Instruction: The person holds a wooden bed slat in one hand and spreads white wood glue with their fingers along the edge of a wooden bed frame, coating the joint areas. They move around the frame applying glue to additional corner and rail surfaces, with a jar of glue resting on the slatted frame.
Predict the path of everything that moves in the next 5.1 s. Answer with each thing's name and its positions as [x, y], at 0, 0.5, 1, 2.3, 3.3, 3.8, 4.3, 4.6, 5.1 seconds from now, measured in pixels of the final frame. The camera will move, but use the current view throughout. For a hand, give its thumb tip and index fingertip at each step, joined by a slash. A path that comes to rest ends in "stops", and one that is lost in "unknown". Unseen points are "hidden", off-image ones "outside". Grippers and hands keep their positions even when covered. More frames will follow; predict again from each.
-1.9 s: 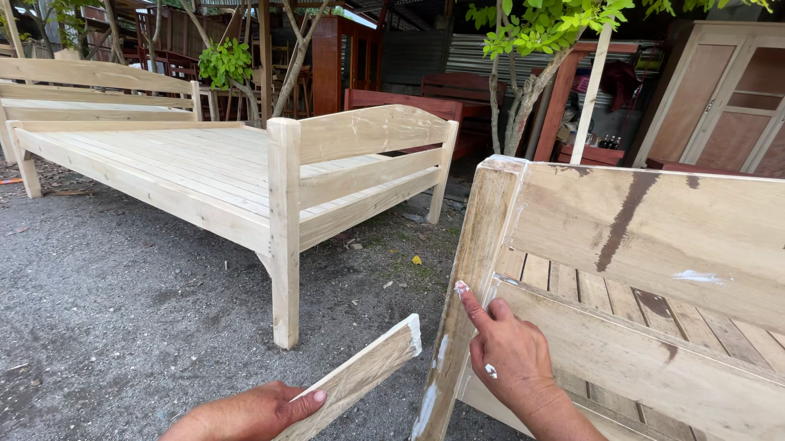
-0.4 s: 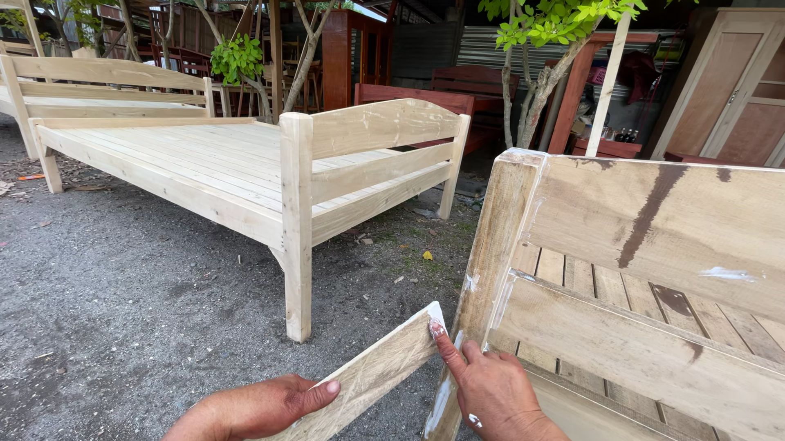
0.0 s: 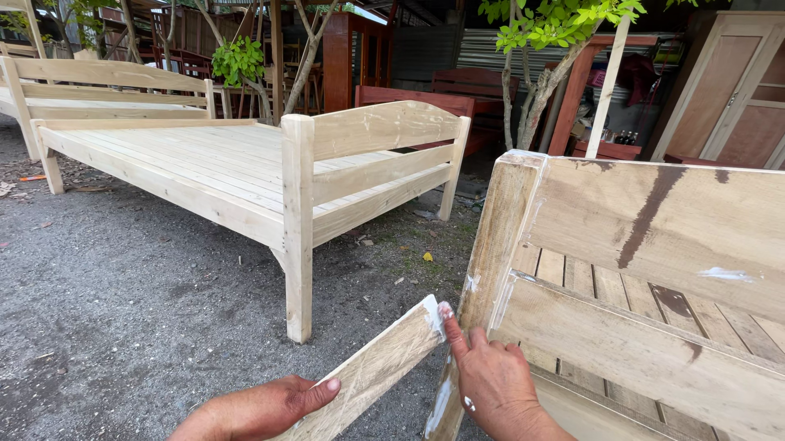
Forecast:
wooden bed slat: [364, 374] [363, 377] [361, 378] [364, 378] [376, 358] [379, 362] [384, 367] [384, 362] [380, 352]
left hand: [334, 384]/[329, 418] [330, 387]/[321, 421] [328, 388]/[324, 424] [334, 389]/[328, 425] [344, 366]/[340, 401] [340, 373]/[334, 410] [348, 386]/[341, 423] [343, 383]/[336, 409] [336, 371]/[335, 390]
right hand: [475, 369]/[452, 308] [489, 359]/[471, 292] [498, 354]/[470, 299] [492, 410]/[451, 366] [500, 362]/[481, 314] [437, 395]/[459, 337] [438, 396]/[454, 336] [431, 391]/[440, 331] [484, 328]/[486, 274]

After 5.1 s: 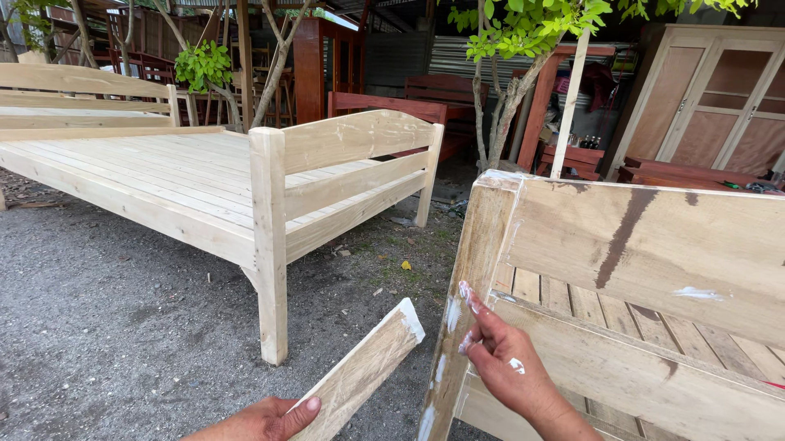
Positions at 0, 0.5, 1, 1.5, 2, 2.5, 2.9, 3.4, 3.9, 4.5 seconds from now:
wooden bed slat: [359, 374] [356, 367] [356, 363] [353, 365] [353, 360] [355, 366] [353, 366] [354, 367] [364, 360] [369, 347]
left hand: [313, 398]/[313, 417] [313, 392]/[308, 424] [314, 387]/[316, 422] [307, 388]/[311, 413] [311, 381]/[312, 421] [317, 385]/[312, 425] [317, 382]/[317, 421] [319, 386]/[322, 410] [341, 421]/[331, 370] [348, 415]/[331, 350]
right hand: [465, 344]/[465, 289] [481, 354]/[469, 294] [510, 344]/[461, 290] [510, 348]/[464, 300] [516, 298]/[470, 257] [494, 372]/[453, 327] [502, 346]/[461, 303] [470, 388]/[444, 341] [429, 376]/[410, 313] [443, 379]/[424, 303]

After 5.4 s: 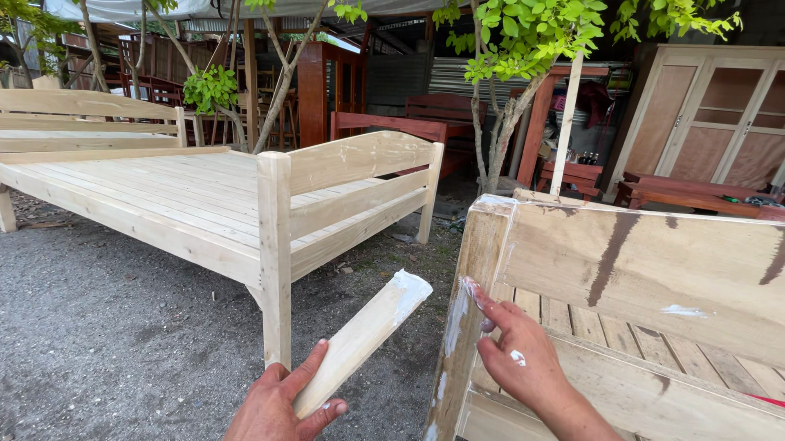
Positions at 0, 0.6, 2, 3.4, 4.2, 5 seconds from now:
wooden bed slat: [358, 342] [351, 327] [361, 322] [365, 312] [365, 300] [344, 436]
left hand: [342, 403]/[323, 344] [340, 381]/[319, 333] [351, 375]/[329, 332] [353, 369]/[331, 321] [369, 341]/[342, 294] outside/[287, 426]
right hand: [488, 342]/[475, 286] [482, 359]/[471, 302] [500, 312]/[474, 254] [512, 304]/[465, 261] [529, 398]/[478, 352] [494, 365]/[457, 348]

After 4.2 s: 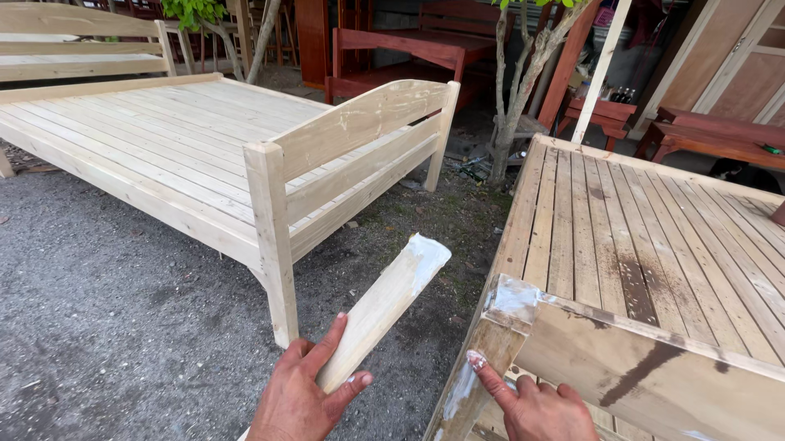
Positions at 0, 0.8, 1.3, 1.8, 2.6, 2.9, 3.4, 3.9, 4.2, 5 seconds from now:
wooden bed slat: [368, 325] outside outside [316, 423] [296, 392] [292, 380] [298, 374] [298, 383] [304, 380] [297, 404]
left hand: [371, 374]/[344, 314] outside/[296, 434] outside outside/[294, 407] outside/[307, 370] [277, 439]/[303, 363] [281, 426]/[307, 356] [278, 439]/[306, 365] [293, 428]/[318, 359] outside/[305, 382]
right hand: [522, 407]/[478, 359] [492, 397]/[457, 367] outside/[439, 424] outside outside outside outside outside outside outside

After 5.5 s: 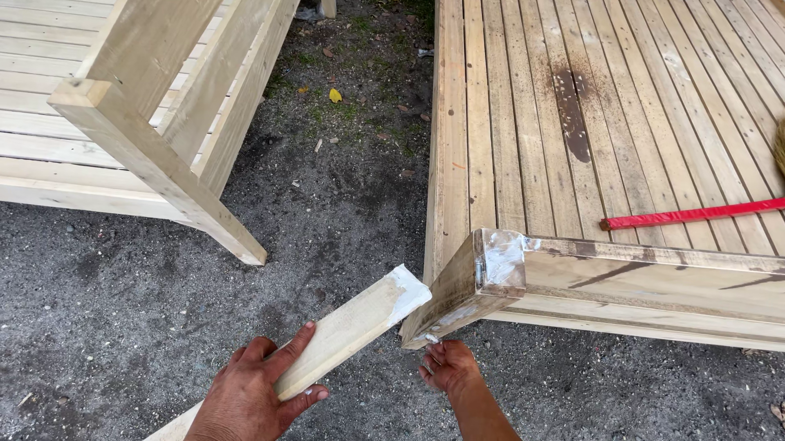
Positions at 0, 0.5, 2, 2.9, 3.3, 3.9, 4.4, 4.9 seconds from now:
wooden bed slat: [318, 348] [318, 338] [319, 334] [327, 337] [325, 335] [325, 335] [328, 318] [332, 298]
left hand: [322, 391]/[315, 324] [320, 380]/[311, 318] [315, 382]/[307, 318] [315, 390]/[307, 324] [315, 387]/[306, 321] [318, 383]/[306, 325] [322, 371]/[313, 307] [327, 348]/[318, 279]
right hand: [439, 332]/[430, 337] [447, 324]/[441, 329] [434, 331]/[432, 330] [433, 343]/[431, 329] [442, 336]/[440, 327] [438, 329]/[437, 331] [438, 329]/[440, 323] [452, 308]/[451, 310]

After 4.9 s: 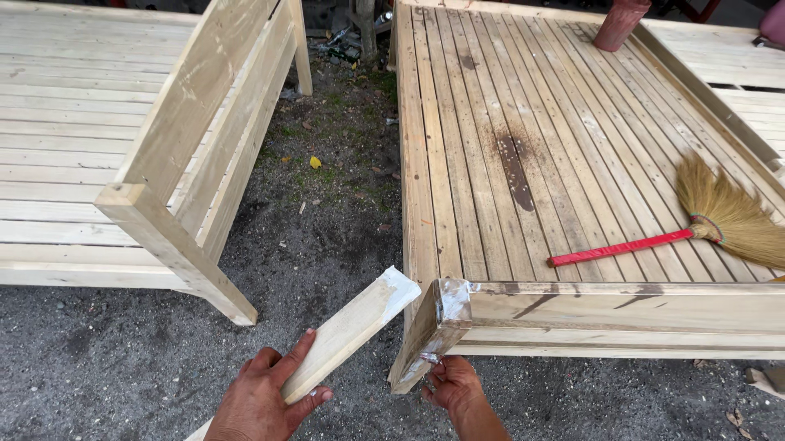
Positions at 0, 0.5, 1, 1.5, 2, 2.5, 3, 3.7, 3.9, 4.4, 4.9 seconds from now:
wooden bed slat: [326, 348] [312, 341] [310, 324] [310, 317] [312, 308] [319, 299] [324, 290] [328, 282] [331, 280] [330, 277] [314, 255]
left hand: [325, 394]/[313, 332] [314, 386]/[302, 321] [330, 360]/[317, 289] [342, 347]/[321, 275] [354, 333]/[327, 265] [369, 320]/[340, 254] [376, 304]/[343, 243] [377, 299]/[344, 237] [380, 298]/[349, 236] [383, 296]/[353, 234] [388, 262]/[376, 202]
right hand: [434, 349]/[434, 350] [443, 338]/[442, 334] [471, 331]/[459, 308] [463, 361]/[446, 319] [463, 357]/[448, 316] [457, 361]/[445, 313] [455, 367]/[429, 303] [448, 360]/[430, 306] [454, 371]/[433, 313] [457, 325]/[428, 293] [481, 291]/[468, 266]

